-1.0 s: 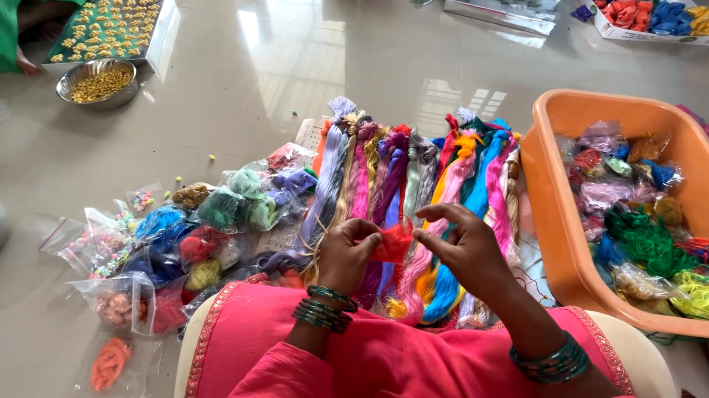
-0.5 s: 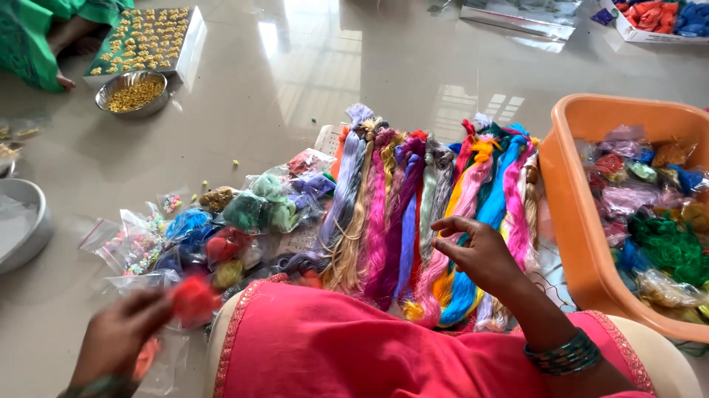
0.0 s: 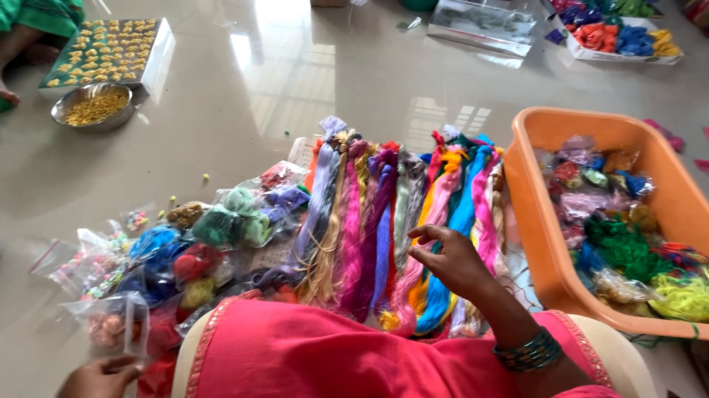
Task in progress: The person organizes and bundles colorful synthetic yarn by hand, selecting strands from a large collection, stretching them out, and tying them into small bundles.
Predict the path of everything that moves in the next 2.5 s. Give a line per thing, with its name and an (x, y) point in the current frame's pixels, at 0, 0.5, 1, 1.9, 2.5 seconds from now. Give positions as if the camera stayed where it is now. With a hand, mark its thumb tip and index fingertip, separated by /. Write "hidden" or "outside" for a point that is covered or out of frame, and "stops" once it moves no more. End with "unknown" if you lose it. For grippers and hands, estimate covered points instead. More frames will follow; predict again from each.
light pink yarn hank: (421, 250) (421, 250) (429, 222) (418, 221) (418, 216)
left hand: (136, 362)/(132, 355) (374, 245)/(375, 241) (386, 243)/(388, 241) (389, 252)/(391, 252) (391, 252)/(391, 250)
right hand: (411, 250)/(409, 237) (451, 213)/(448, 205) (459, 185)/(459, 179) (477, 170)/(474, 165) (476, 155)/(483, 155)

